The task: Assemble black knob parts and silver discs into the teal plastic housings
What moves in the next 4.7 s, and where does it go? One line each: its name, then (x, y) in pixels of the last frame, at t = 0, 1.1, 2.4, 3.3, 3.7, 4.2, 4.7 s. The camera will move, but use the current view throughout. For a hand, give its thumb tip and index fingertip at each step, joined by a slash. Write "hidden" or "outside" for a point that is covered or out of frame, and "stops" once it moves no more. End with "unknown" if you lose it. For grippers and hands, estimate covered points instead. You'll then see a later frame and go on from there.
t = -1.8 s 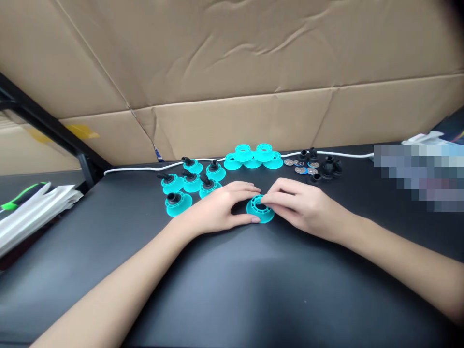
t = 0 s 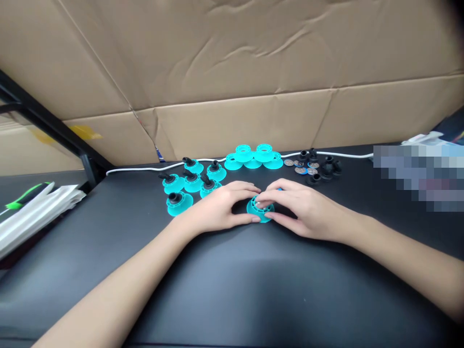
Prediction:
small blue disc: (279, 189) hidden (276, 196) (270, 200) (268, 202) stops
right hand: (270, 214)/(257, 205) (270, 214)/(260, 207) (280, 189)/(273, 191) (274, 203)/(267, 200) (272, 206)/(266, 203) (272, 207)/(267, 204) (273, 202)/(263, 203)

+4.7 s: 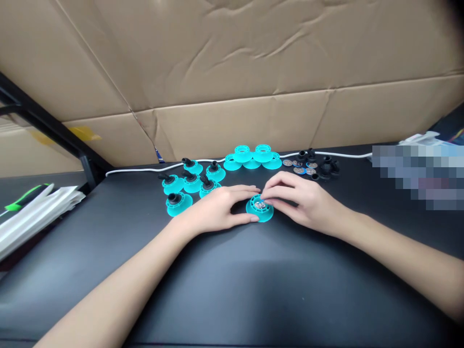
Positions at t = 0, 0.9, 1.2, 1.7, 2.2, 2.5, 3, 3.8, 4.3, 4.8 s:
black knob part: (314, 178) (314, 178) (314, 178) (314, 178) (314, 178) (314, 178) (314, 178) (314, 178) (314, 178) (304, 179)
left hand: (258, 220)/(265, 197) (258, 221)/(264, 198) (257, 221)/(264, 196) (258, 221)/(264, 196) (257, 220)/(263, 199) (257, 220)/(263, 199) (258, 221)/(264, 199) (250, 212)/(254, 191) (254, 219)/(260, 201) (253, 219)/(260, 198)
right hand: (271, 202)/(262, 203) (278, 208)/(262, 215) (281, 190)/(270, 187) (276, 194)/(273, 191) (267, 211)/(259, 211) (269, 212)/(257, 211) (273, 214)/(257, 215) (275, 216)/(266, 209) (270, 216)/(254, 214) (293, 179)/(286, 171)

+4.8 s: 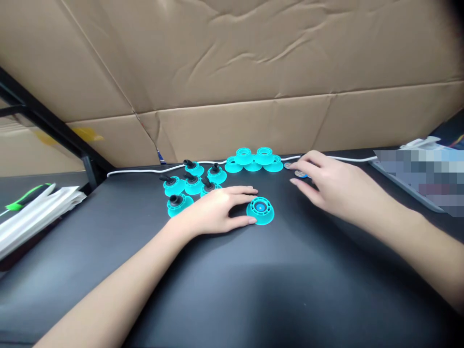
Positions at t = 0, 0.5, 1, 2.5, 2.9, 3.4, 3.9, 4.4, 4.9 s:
black knob part: (306, 182) (299, 183) (265, 191) (262, 204) (261, 203) (262, 202) (264, 202) (267, 203) (268, 204)
left hand: (255, 222)/(261, 201) (254, 223)/(261, 201) (254, 221)/(262, 200) (255, 222)/(263, 202) (255, 222)/(261, 205) (256, 221)/(261, 211) (256, 222)/(262, 205) (256, 223)/(263, 208) (255, 222)/(267, 205)
right hand: (295, 182)/(288, 174) (301, 187)/(293, 185) (276, 195)/(265, 188) (268, 211)/(256, 204) (265, 214)/(263, 202) (266, 212)/(255, 194) (272, 209)/(257, 194) (273, 214)/(259, 195) (273, 214)/(260, 195)

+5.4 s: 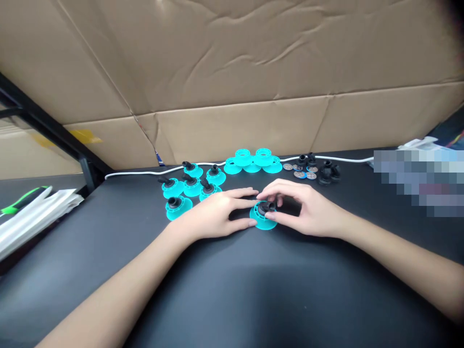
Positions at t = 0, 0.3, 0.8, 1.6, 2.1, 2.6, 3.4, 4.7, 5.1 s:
right hand: (268, 217)/(259, 203) (266, 217)/(260, 205) (270, 216)/(260, 203) (267, 216)/(255, 199) (268, 218)/(257, 200) (265, 218)/(267, 207) (275, 218)/(264, 207) (266, 212)/(254, 210) (265, 216)/(277, 209)

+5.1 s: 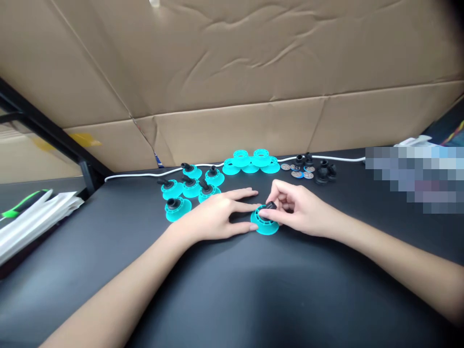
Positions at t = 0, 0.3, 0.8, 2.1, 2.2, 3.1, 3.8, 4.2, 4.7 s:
right hand: (261, 215)/(274, 209) (261, 221)/(264, 212) (272, 215)/(259, 212) (260, 209)/(260, 208) (259, 211)/(267, 207) (267, 222)/(266, 214) (269, 222)/(262, 208) (274, 223)/(259, 215) (263, 219)/(258, 209)

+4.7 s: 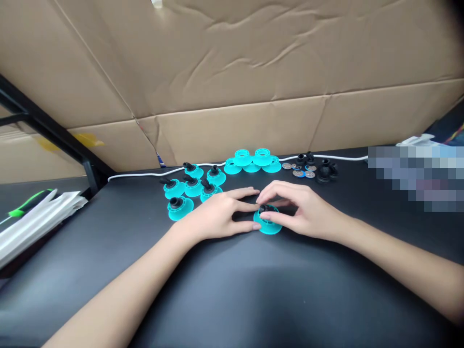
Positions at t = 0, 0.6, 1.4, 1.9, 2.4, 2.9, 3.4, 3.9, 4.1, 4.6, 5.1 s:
teal plastic housing: (268, 221) (267, 222) (267, 223) (267, 223) (272, 202) (267, 203) (252, 206) (232, 205) (225, 207) hidden hidden
black knob part: (265, 210) (266, 211) (267, 209) (267, 209) (272, 191) (266, 193) (250, 197) (230, 198) (223, 201) hidden hidden
left hand: (259, 228)/(267, 213) (258, 228)/(266, 211) (257, 228)/(266, 212) (257, 228)/(267, 213) (234, 208)/(239, 190) (217, 196)/(219, 178) (245, 214)/(250, 188) (233, 207)/(238, 200) (225, 210)/(234, 202) (210, 205)/(225, 212) (237, 204)/(248, 197)
right hand: (265, 217)/(260, 208) (267, 212)/(261, 207) (266, 219)/(256, 210) (262, 217)/(258, 209) (273, 196)/(264, 187) (276, 195)/(260, 188) (272, 202)/(263, 192) (270, 221)/(261, 225) (270, 220)/(264, 227) (270, 220)/(265, 228) (268, 211)/(258, 208)

